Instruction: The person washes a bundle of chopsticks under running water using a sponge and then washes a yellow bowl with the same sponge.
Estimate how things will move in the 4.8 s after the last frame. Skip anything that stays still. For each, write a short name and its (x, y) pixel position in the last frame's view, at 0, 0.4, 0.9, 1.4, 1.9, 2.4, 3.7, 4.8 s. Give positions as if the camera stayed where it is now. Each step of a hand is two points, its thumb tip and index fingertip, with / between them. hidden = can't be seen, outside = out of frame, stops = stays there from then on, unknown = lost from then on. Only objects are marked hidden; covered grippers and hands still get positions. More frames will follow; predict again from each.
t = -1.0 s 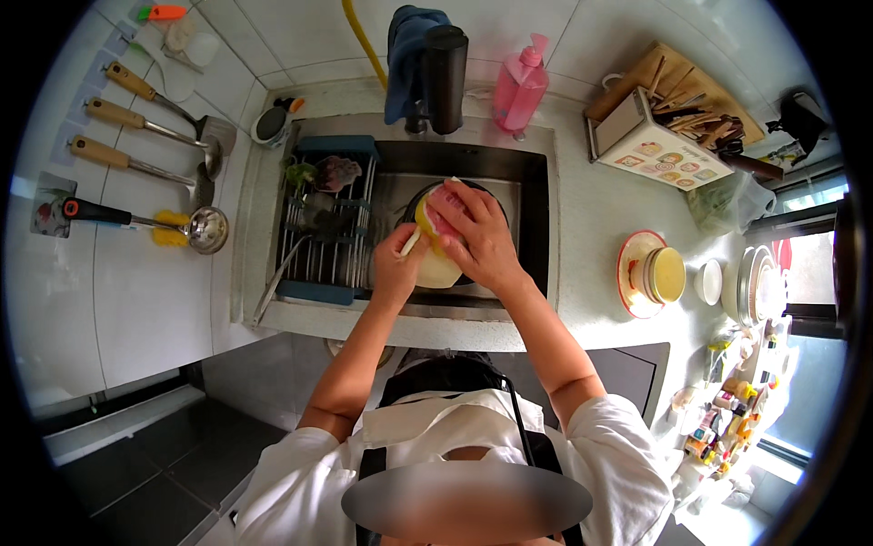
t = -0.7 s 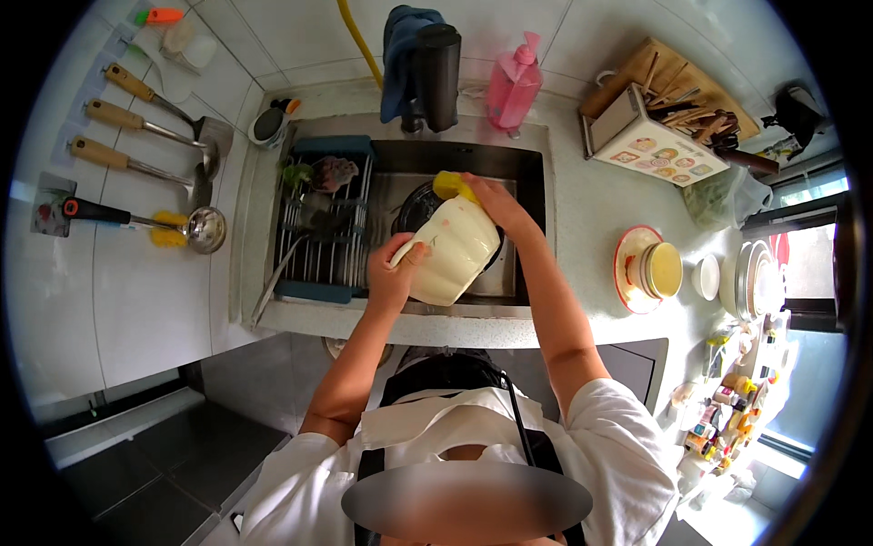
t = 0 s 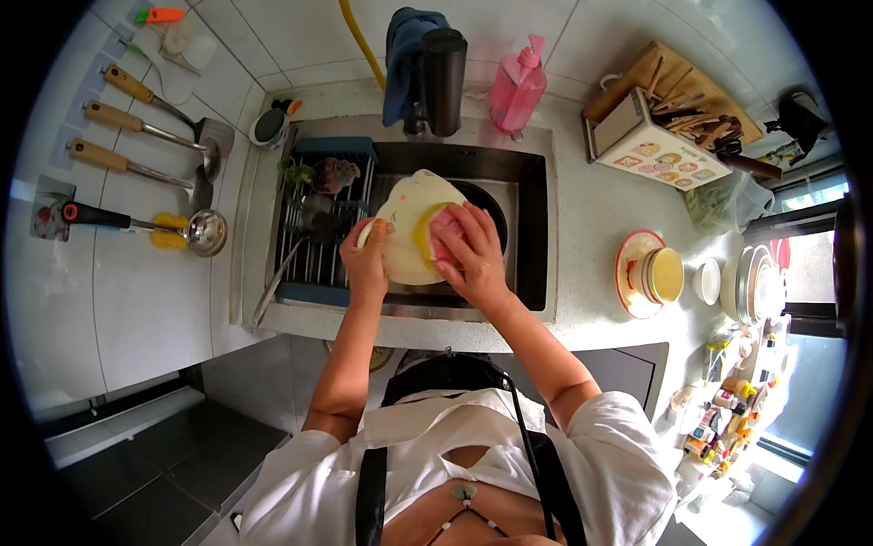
pale yellow scalloped bowl with handles: (416, 229) (424, 246) (420, 233) (417, 228) (404, 228) (403, 219) (443, 249) (428, 243)
yellow and pink sponge: (435, 232) (440, 198) (469, 190) (472, 199) (488, 216) (460, 240) (482, 214) (459, 194)
left hand: (379, 221)/(383, 221) (374, 224)/(379, 227) (350, 217)/(370, 213) (350, 224)/(369, 220) (340, 230)/(360, 221) (340, 228)/(359, 213) (410, 209)/(421, 210) (381, 202)/(391, 207)
right hand: (443, 255)/(442, 218) (460, 197)/(448, 173) (486, 189)/(469, 180) (487, 203)/(479, 189) (501, 205)/(480, 199) (469, 223)/(441, 216) (469, 219)/(456, 213) (477, 190)/(464, 197)

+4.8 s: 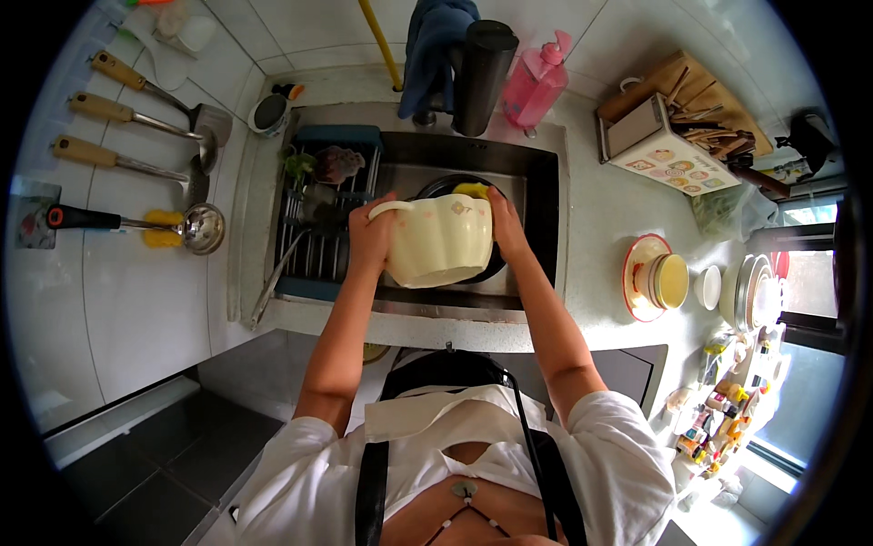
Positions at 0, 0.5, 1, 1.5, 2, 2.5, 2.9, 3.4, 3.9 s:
pale yellow scalloped bowl with handles: (438, 240) (402, 243) (388, 227) (396, 214) (380, 207) (433, 246) (448, 256) (483, 252) (578, 230)
yellow and pink sponge: (472, 191) (480, 197) (488, 203) (461, 218) (474, 249) hidden hidden hidden (498, 223)
left hand: (390, 197)/(400, 202) (335, 220)/(353, 212) (329, 228)/(346, 212) (351, 228)/(366, 212) (347, 227)/(361, 212) (389, 227)/(386, 249) (457, 288)/(424, 296) (486, 299)/(461, 288) (540, 250)/(542, 212)
right hand: (490, 187)/(475, 193) (459, 231)/(465, 228) (494, 212)/(499, 191) (480, 237)/(461, 204) (482, 255)/(481, 233) (509, 223)/(495, 220) (481, 246)/(468, 249) (517, 281)/(504, 264) (588, 271)/(582, 257)

